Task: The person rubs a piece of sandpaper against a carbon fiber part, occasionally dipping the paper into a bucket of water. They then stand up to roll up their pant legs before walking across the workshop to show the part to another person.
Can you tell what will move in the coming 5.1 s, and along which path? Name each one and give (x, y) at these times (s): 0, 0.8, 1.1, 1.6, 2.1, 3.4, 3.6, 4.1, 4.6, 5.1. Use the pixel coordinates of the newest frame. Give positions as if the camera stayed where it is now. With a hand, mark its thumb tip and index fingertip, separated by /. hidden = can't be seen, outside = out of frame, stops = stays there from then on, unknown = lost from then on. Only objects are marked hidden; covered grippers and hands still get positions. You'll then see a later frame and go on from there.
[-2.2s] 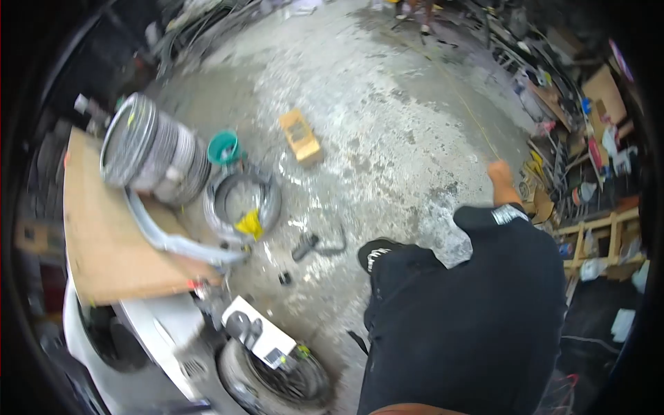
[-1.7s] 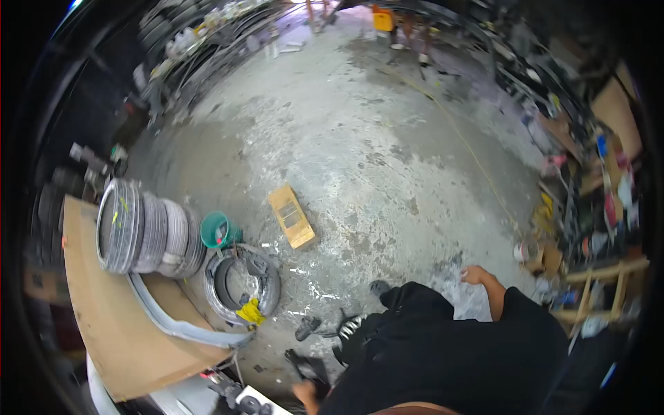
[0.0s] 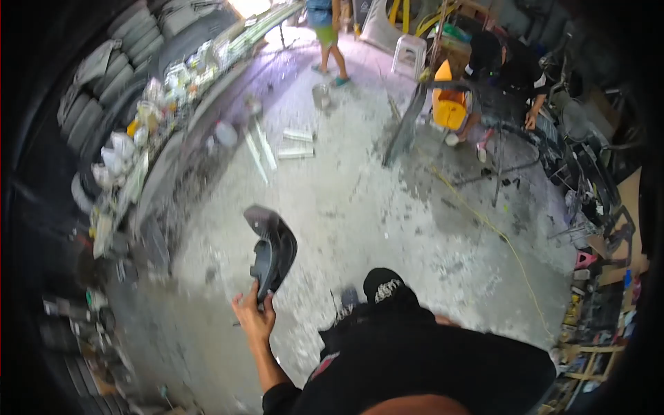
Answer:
curved black carbon fiber part: (273, 252) (278, 92) (282, 71) (294, 50) (295, 43) (285, 42) (284, 42) (283, 41) (284, 41) (286, 36)
left hand: (269, 298)/(256, 284) (268, 91)/(263, 84) (273, 67)/(270, 60) (286, 47)/(284, 39) (290, 40)/(288, 34) (278, 41)/(275, 35) (278, 42)/(274, 36) (280, 42)/(276, 36) (278, 37)/(276, 30) (280, 28)/(274, 23)
right hand: (429, 315)/(425, 310) (389, 108)/(390, 106) (366, 116)/(364, 121) (382, 86)/(384, 93) (395, 75)/(396, 79) (380, 66)/(383, 70) (378, 65)/(381, 69) (380, 65)/(383, 69) (382, 68)/(384, 72) (380, 70)/(383, 75)

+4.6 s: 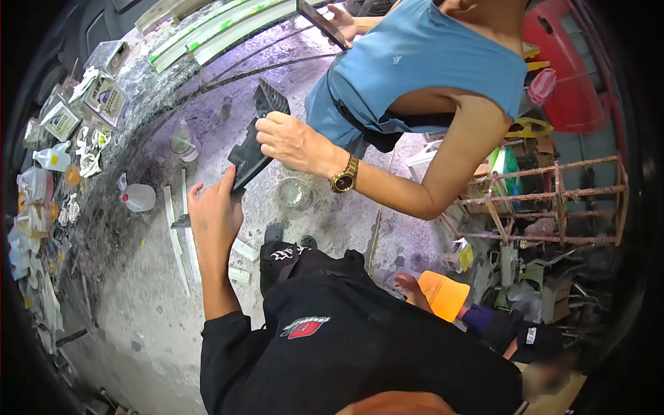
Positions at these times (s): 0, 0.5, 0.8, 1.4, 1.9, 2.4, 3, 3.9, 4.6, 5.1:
curved black carbon fiber part: (256, 143) (269, 129) (258, 71) (258, 71) (258, 71) (258, 71) (258, 71) hidden hidden hidden
left hand: (232, 199)/(232, 164) (246, 170)/(234, 135) (263, 205)/(245, 186) (267, 268)/(264, 283) (262, 277)/(253, 284) (258, 324)/(252, 321) (227, 334)/(228, 334) (234, 391)/(238, 390) outside outside/(266, 411)
right hand: (394, 277)/(392, 276) (389, 279)/(388, 281) (390, 279)/(388, 281) (393, 269)/(390, 267) (374, 261)/(371, 260) (379, 237)/(376, 236) (325, 282)/(325, 279) (137, 307)/(139, 300) (183, 363)/(185, 360) outside

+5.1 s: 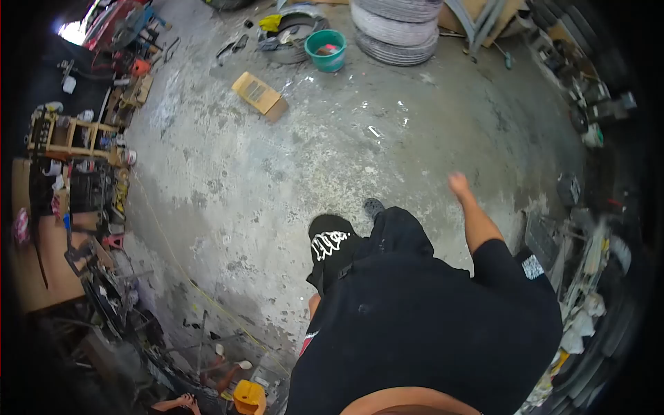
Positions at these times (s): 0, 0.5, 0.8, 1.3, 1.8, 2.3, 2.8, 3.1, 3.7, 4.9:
left hand: (321, 294)/(324, 294) (247, 227)/(252, 228) (168, 185)/(172, 186) (190, 179)/(191, 186) (162, 102)/(163, 103) (180, 61)/(184, 64) (164, 79)/(170, 79) (175, 85)/(176, 87) (219, 116)/(224, 118) (219, 110)/(220, 107)
right hand: (447, 178)/(448, 178) (351, 132)/(356, 134) (355, 172)/(359, 179) (229, 61)/(233, 62) (254, 113)/(257, 117) (185, 144)/(189, 147) (190, 102)/(194, 105) (200, 126)/(200, 129) (220, 140)/(225, 144) (217, 125)/(219, 125)

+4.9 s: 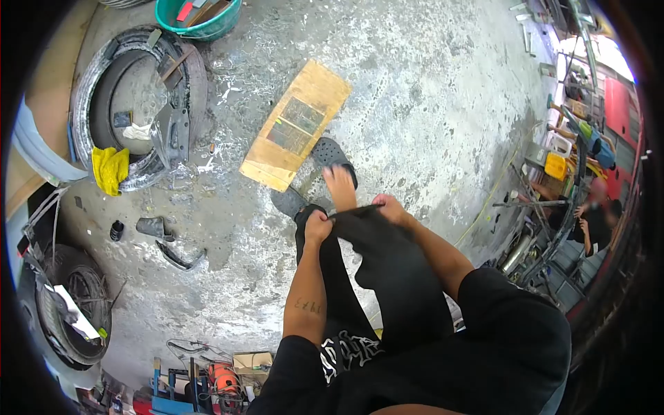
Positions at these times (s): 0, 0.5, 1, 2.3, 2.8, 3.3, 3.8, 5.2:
left hand: (330, 216)/(324, 216) (332, 194)/(328, 193) (321, 187)/(317, 184) (334, 210)/(327, 206) (330, 205)/(324, 208) (279, 290)/(281, 293) (309, 266)/(308, 261) (276, 238)/(277, 248)
right hand: (372, 207)/(372, 203) (291, 101)/(285, 96) (349, 167)/(349, 158) (381, 191)/(389, 186) (303, 104)/(303, 103) (440, 228)/(442, 223) (430, 186)/(428, 178) (333, 193)/(336, 174)

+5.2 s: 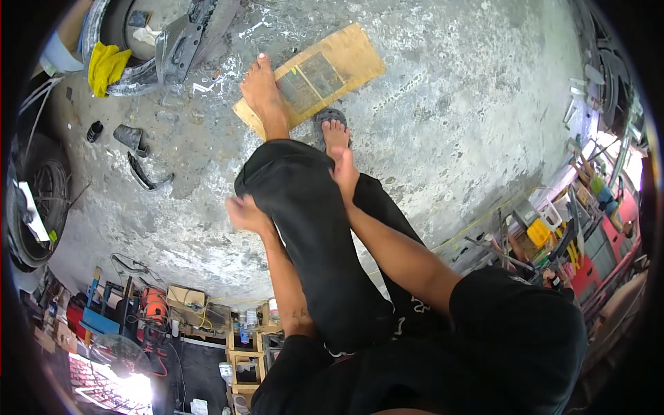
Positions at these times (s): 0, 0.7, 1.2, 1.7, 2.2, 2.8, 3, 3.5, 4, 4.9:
left hand: (245, 192)/(242, 203) (257, 168)/(253, 165) (260, 78)/(271, 85) (247, 176)/(239, 173) (240, 168)/(237, 148) (249, 139)/(257, 142) (249, 142)/(256, 145) (236, 142)/(238, 138) (244, 163)/(253, 148) (259, 200)/(253, 200)
right hand: (320, 167)/(332, 149) (322, 154)/(321, 132) (316, 184)/(320, 162) (321, 156)/(318, 127) (321, 133)/(308, 110) (305, 125)/(296, 125) (301, 122)/(297, 127) (310, 139)/(303, 132) (317, 153)/(312, 145) (323, 185)/(338, 176)

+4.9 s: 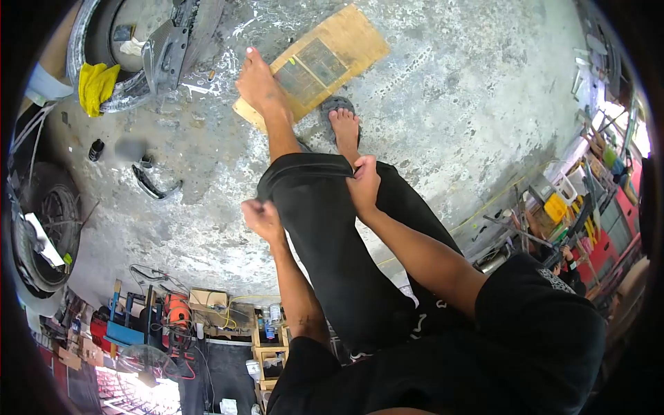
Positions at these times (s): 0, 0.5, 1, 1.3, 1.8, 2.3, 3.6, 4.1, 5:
dark sandpaper with wooden sanding block: hidden hidden outside outside outside outside (134, 20) (173, 27) outside
left hand: (271, 200)/(265, 200) (262, 286)/(267, 291) (330, 285)/(334, 283) (302, 272)/(307, 271) (307, 260)/(313, 259) (254, 243)/(259, 240) (119, 25)/(108, 24) (151, 26)/(137, 13) outside
right hand: (337, 177)/(351, 167) (435, 178)/(436, 161) (483, 267)/(483, 269) (493, 276)/(490, 273) (516, 261)/(514, 264) outside (116, 4)/(136, 9) outside/(169, 5) outside

